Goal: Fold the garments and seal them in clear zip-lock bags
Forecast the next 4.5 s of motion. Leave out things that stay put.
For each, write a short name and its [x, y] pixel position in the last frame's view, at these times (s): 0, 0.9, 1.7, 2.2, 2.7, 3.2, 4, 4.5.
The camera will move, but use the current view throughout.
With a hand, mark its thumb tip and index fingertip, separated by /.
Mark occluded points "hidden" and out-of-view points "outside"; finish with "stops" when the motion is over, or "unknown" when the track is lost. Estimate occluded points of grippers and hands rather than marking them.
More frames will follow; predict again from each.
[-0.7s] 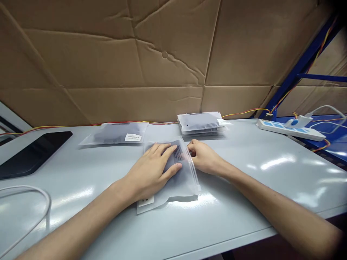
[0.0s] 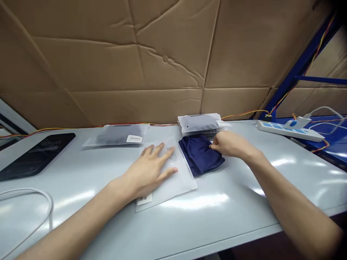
clear zip-lock bag with barcode label: [165, 177] [148, 178] [136, 176] [117, 165] stops
navy blue garment: [201, 154] [195, 161] [194, 167] [196, 162] [196, 162] [199, 157] [187, 159] [185, 155]
left hand: [176, 168]/[173, 149] [174, 161]/[171, 157] [180, 170]/[184, 163] [173, 160]/[173, 164] [174, 158]/[173, 161] [201, 174]/[203, 163] [161, 159]/[156, 146] [155, 158]/[155, 148]
right hand: [213, 146]/[219, 151] [189, 152]/[196, 154] [183, 150]/[185, 152] [219, 137]/[221, 140] [207, 145]/[210, 149] [206, 149]/[208, 149] [208, 147]/[208, 151] [217, 147]/[214, 145]

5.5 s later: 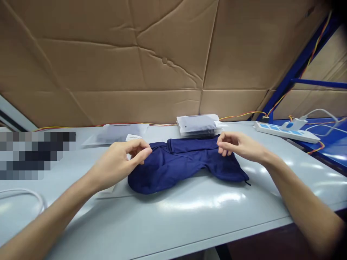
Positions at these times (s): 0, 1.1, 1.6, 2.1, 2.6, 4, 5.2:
navy blue garment: [185, 162] [185, 164] [185, 167] [185, 170] [184, 173] [183, 189] [183, 188]
left hand: [153, 150]/[150, 158] [164, 170]/[167, 157] [160, 184]/[163, 160] [166, 157]/[168, 150] [170, 155]/[170, 156] [170, 160]/[170, 149] [169, 160]/[167, 150]
right hand: [216, 144]/[220, 148] [209, 164]/[205, 147] [210, 166]/[205, 149] [217, 150]/[212, 146] [218, 145]/[214, 146] [208, 147]/[207, 148] [209, 146]/[207, 146]

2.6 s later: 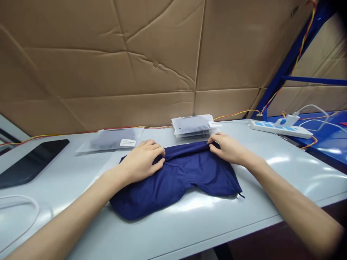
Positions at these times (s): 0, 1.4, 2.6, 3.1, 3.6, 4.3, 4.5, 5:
navy blue garment: [179, 176] [178, 192] [178, 191] [179, 192] [178, 192] [176, 196] [177, 183] [178, 172]
left hand: [164, 159]/[164, 159] [164, 163]/[165, 152] [163, 163]/[162, 153] [158, 150]/[159, 150] [155, 149]/[158, 144] [159, 156]/[155, 164] [158, 153]/[158, 157] [166, 166]/[162, 152]
right hand: [212, 146]/[208, 147] [202, 148]/[201, 149] [203, 147]/[202, 147] [206, 143]/[205, 145] [209, 142]/[204, 140] [207, 147]/[213, 155] [206, 144]/[210, 150] [206, 146]/[205, 148]

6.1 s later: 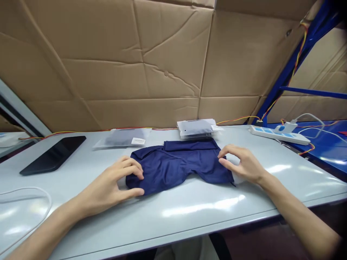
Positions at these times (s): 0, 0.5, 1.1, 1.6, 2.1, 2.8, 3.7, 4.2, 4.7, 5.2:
navy blue garment: [182, 164] [180, 163] [179, 153] [180, 154] [179, 154] [181, 154] [179, 155] [177, 154] [183, 153] [194, 153]
left hand: [143, 188]/[141, 181] [139, 176]/[140, 177] [140, 149]/[140, 149] [143, 151]/[139, 154] [143, 149]/[140, 149] [151, 159]/[151, 156] [141, 150]/[135, 156] [134, 146]/[131, 150] [156, 129]/[154, 132] [183, 149]/[181, 150]
right hand: [219, 160]/[220, 160] [223, 176]/[221, 175] [209, 146]/[207, 147] [209, 146]/[210, 148] [209, 145]/[212, 145] [208, 151]/[211, 155] [210, 148]/[210, 149] [208, 146]/[213, 144] [208, 147]/[209, 142] [209, 146]/[210, 141]

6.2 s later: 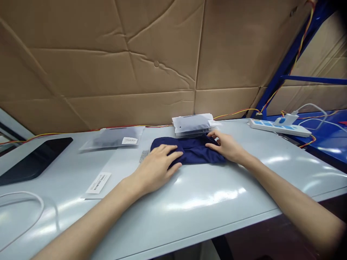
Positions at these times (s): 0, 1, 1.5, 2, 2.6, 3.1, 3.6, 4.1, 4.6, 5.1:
clear zip-lock bag with barcode label: [118, 171] [118, 171] [118, 171] [126, 179] [144, 163] [145, 159] [148, 158] [147, 158] [148, 155] [160, 148]
navy blue garment: [187, 151] [191, 151] [184, 155] [177, 159] [197, 164] [197, 165] [191, 174] [179, 175] [175, 176] [174, 167]
left hand: [180, 163]/[183, 153] [165, 160]/[162, 143] [177, 162]/[171, 147] [154, 149]/[146, 156] [160, 163]/[166, 158] [163, 158]/[161, 159] [166, 159]/[165, 161] [170, 156]/[169, 159] [167, 150]/[167, 154] [151, 158]/[151, 160]
right hand: [206, 144]/[207, 138] [211, 136]/[213, 132] [180, 136]/[184, 130] [177, 148]/[176, 151] [193, 144]/[197, 143] [198, 151]/[201, 155] [190, 154]/[183, 156] [179, 159]/[179, 166] [176, 166]/[174, 172] [168, 174]/[161, 160]

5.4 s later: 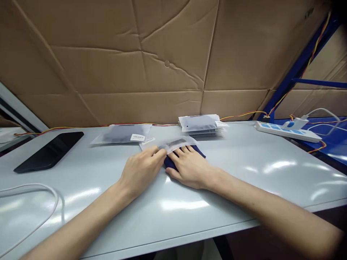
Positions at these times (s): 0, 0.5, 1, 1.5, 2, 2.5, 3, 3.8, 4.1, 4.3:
navy blue garment: [182, 159] [178, 158] [176, 157] [174, 156] [173, 155] [173, 154] [173, 154] [170, 151] stops
left hand: [161, 156]/[162, 160] [163, 159]/[160, 154] [164, 164]/[162, 158] [155, 160]/[162, 156] [163, 163]/[163, 157] [164, 153]/[163, 154] [164, 154]/[163, 156] [158, 166]/[157, 155] [145, 169]/[160, 154] [145, 165]/[160, 157]
right hand: [167, 170]/[166, 155] [184, 152]/[187, 144] [188, 166]/[182, 145] [183, 162]/[181, 148] [185, 159]/[181, 146] [184, 156]/[181, 144] [183, 156]/[181, 143] [187, 152]/[186, 146] stops

